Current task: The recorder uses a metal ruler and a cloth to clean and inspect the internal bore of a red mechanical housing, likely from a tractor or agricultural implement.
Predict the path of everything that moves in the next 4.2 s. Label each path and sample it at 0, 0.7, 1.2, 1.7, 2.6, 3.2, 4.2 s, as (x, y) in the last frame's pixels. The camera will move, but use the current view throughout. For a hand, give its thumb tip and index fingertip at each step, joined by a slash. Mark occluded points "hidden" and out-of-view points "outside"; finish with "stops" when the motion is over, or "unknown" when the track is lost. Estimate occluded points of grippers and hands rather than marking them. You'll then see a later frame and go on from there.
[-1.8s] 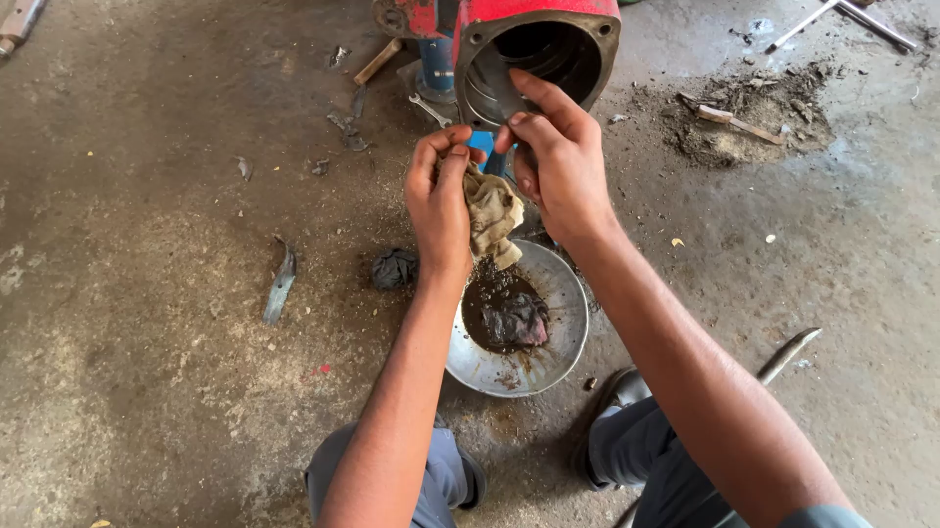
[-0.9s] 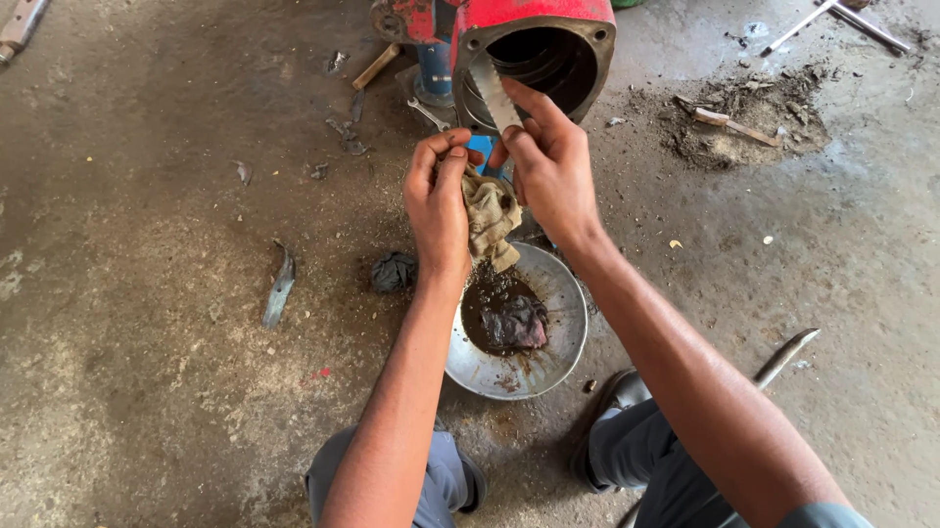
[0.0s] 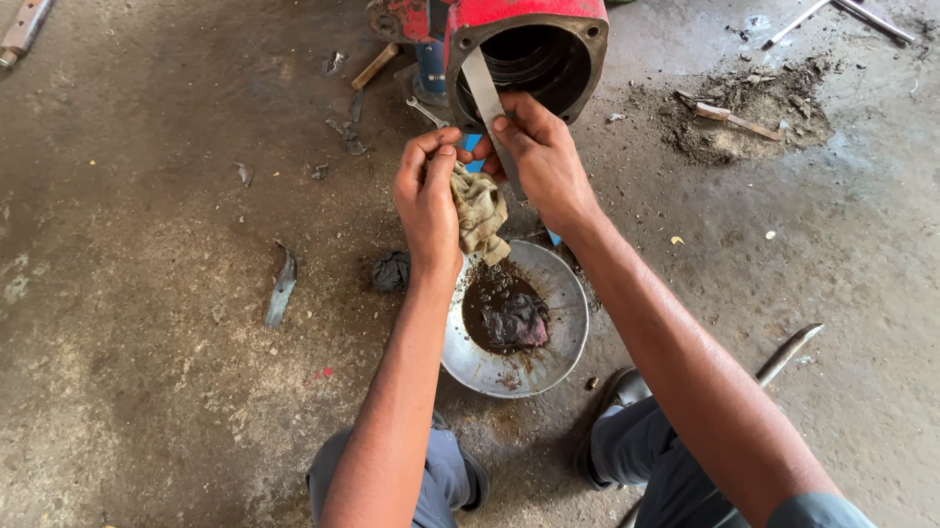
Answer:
flat steel ruler-like blade: (496, 123) (514, 117) (520, 102) (522, 107) (518, 113) (513, 115) (499, 124)
left hand: (447, 150)/(458, 134) (450, 148)/(461, 132) (455, 153)/(467, 142) stops
right hand: (500, 118)/(480, 114) (516, 111)/(499, 104) (526, 102)/(502, 54) (528, 104)/(504, 64) (518, 109)/(500, 66) (519, 113)/(500, 62) (498, 120)/(491, 84)

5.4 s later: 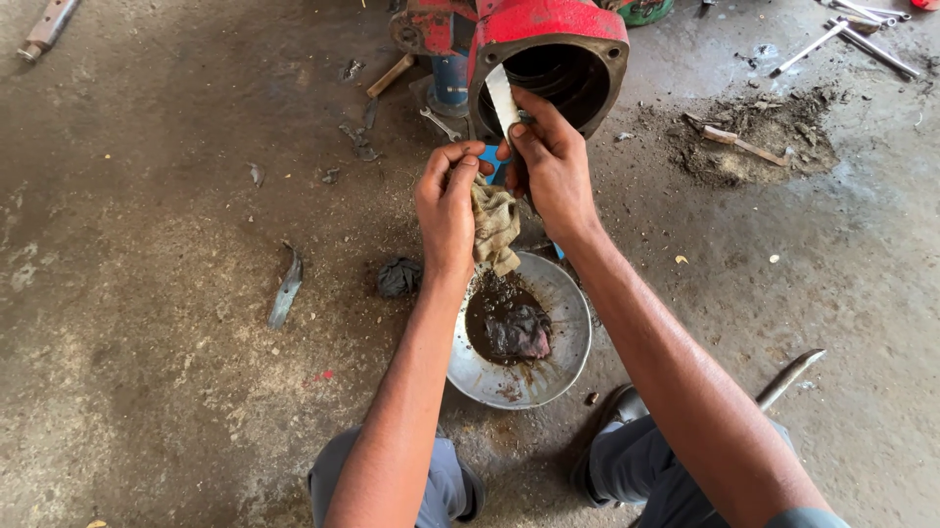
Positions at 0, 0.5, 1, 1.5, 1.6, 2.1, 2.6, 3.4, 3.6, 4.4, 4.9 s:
flat steel ruler-like blade: (513, 131) (514, 130) (516, 130) (524, 128) (528, 129) (528, 158) (536, 207) (539, 207) (544, 211) (534, 205) (528, 205)
left hand: (473, 157)/(483, 150) (477, 157)/(486, 150) (476, 160)/(487, 151) (477, 159)/(488, 150) (475, 159)/(484, 150) (473, 162)/(485, 151) (482, 174)/(488, 166) (480, 177)/(486, 168) (481, 176)/(488, 169) (483, 177)/(490, 170) (498, 184)/(508, 156)
right hand: (516, 125)/(510, 92) (518, 127)/(511, 91) (521, 128)/(512, 92) (527, 123)/(518, 86) (530, 120)/(521, 83) (534, 159)/(523, 129) (546, 191)/(540, 190) (548, 188)/(528, 174) (553, 195)/(537, 184) (527, 193)/(531, 155) (526, 209)/(522, 167)

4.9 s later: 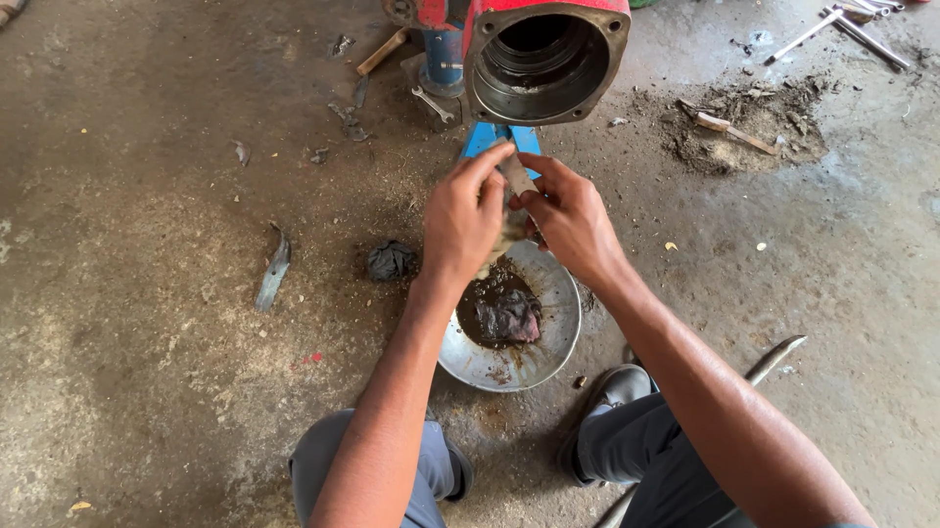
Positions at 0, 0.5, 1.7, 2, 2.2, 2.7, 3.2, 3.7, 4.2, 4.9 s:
flat steel ruler-like blade: (527, 194) (517, 186) (573, 124) (535, 110) (535, 98) (533, 92) (526, 93) (535, 108) (562, 112) (570, 122)
dirty beige cloth: (504, 230) (497, 231) (505, 202) (494, 185) (484, 170) (498, 159) (495, 162) (492, 166) (492, 169) (507, 196)
left hand: (498, 171)/(509, 142) (488, 160)/(491, 173) (496, 169)/(516, 134) (477, 155)/(489, 126) (464, 149)/(461, 103) (483, 151)/(468, 66) (482, 151)/(474, 70) (474, 149)/(470, 72) (473, 153)/(475, 77) (481, 171)/(489, 126)
right hand: (526, 197)/(522, 154) (522, 192)/(514, 162) (582, 140)/(580, 113) (551, 143)/(541, 98) (541, 124)/(537, 70) (546, 123)/(538, 71) (543, 130)/(535, 79) (566, 136)/(541, 87) (584, 133)/(558, 88) (580, 142)/(576, 103)

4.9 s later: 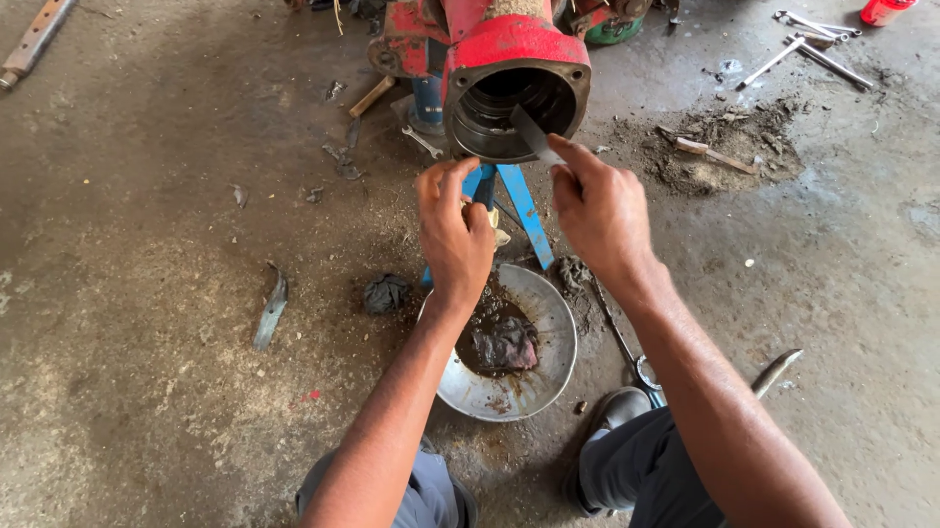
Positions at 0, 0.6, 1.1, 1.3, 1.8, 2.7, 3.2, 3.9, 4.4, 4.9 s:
dirty beige cloth: (495, 224) (503, 237) (504, 244) (504, 246) (499, 253) (517, 264) stops
left hand: (469, 203)/(474, 161) (482, 208)/(493, 174) (483, 212)/(495, 176) (486, 212)/(498, 175) (482, 207)/(489, 176) (513, 214)/(507, 152) stops
right hand: (560, 171)/(554, 137) (546, 167)/(539, 137) (560, 163)/(553, 127) (547, 175)/(541, 140) (553, 175)/(550, 142) (547, 166)/(541, 129) (535, 163)/(529, 132) (547, 131)/(537, 117) (538, 140)/(528, 121) (527, 144)/(522, 125)

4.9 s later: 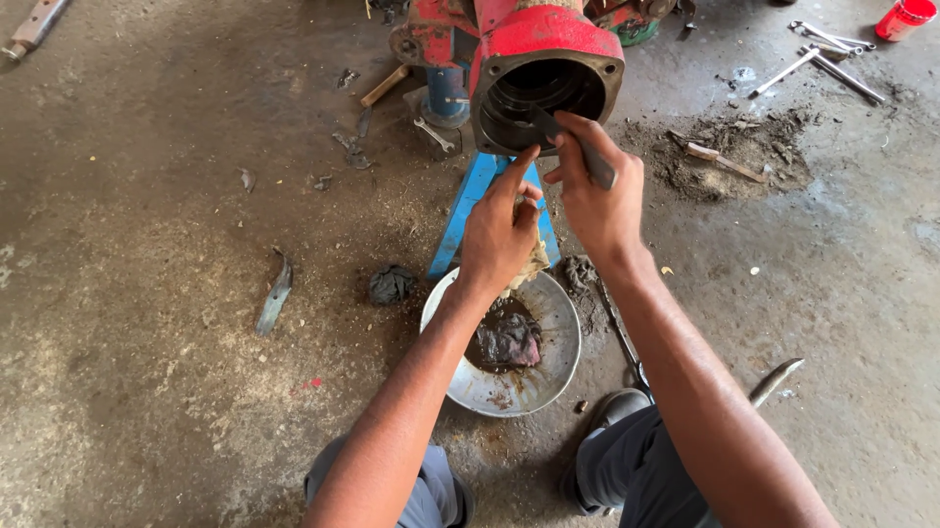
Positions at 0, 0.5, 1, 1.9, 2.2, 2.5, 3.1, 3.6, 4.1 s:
flat steel ruler-like blade: (574, 147) (586, 142) (575, 146) (608, 156) (606, 158) (563, 182) (627, 142) (617, 137) (604, 138)
left hand: (532, 205)/(532, 145) (533, 210)/(532, 149) (534, 211)/(535, 146) (537, 212)/(541, 149) (540, 205)/(541, 151) (514, 174)/(519, 182) (535, 183)/(547, 188) (521, 183)/(532, 181) (516, 180)/(527, 178)
right hand: (562, 137)/(558, 117) (580, 127)/(568, 114) (565, 140)/(563, 116) (597, 149)/(592, 124) (593, 146)/(587, 123) (548, 180)/(546, 164) (623, 138)/(619, 138) (620, 129)/(616, 130) (601, 127)/(596, 130)

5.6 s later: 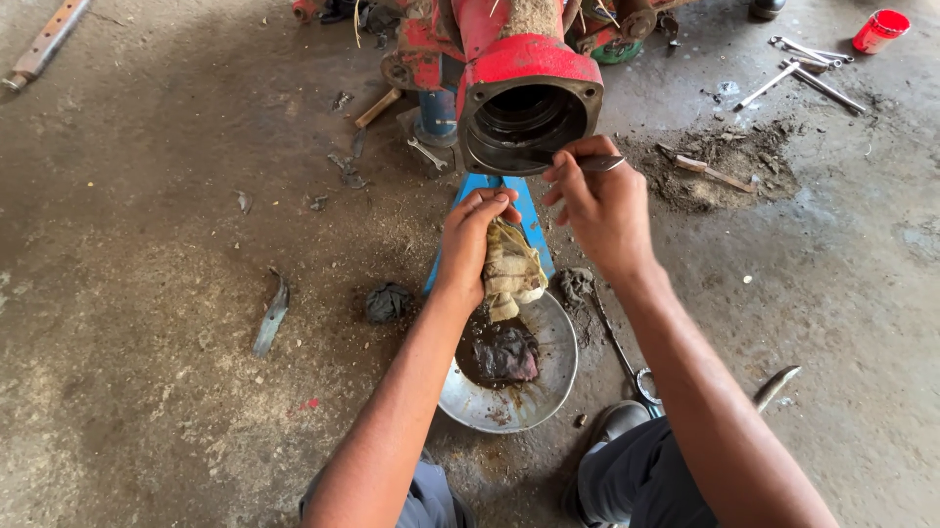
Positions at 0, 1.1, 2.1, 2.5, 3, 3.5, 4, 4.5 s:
flat steel ruler-like blade: (576, 160) (581, 161) (587, 160) (583, 161) (591, 155) (567, 169) (558, 203) (542, 226)
dirty beige cloth: (511, 268) (510, 269) (511, 270) (513, 271) (518, 276) (523, 273) (533, 275) (519, 275)
left hand: (502, 198)/(514, 197) (504, 200)/(516, 198) (503, 201)/(515, 198) (507, 201)/(521, 193) (518, 205)/(529, 188) (520, 201)/(528, 175) (513, 192)/(532, 195) (518, 199)/(527, 203)
right hand: (562, 157)/(561, 159) (569, 154)/(566, 159) (589, 147)/(579, 159) (583, 146)/(572, 159) (589, 139)/(587, 152) (556, 166)/(559, 169) (539, 216)/(552, 199) (512, 247)/(547, 185)

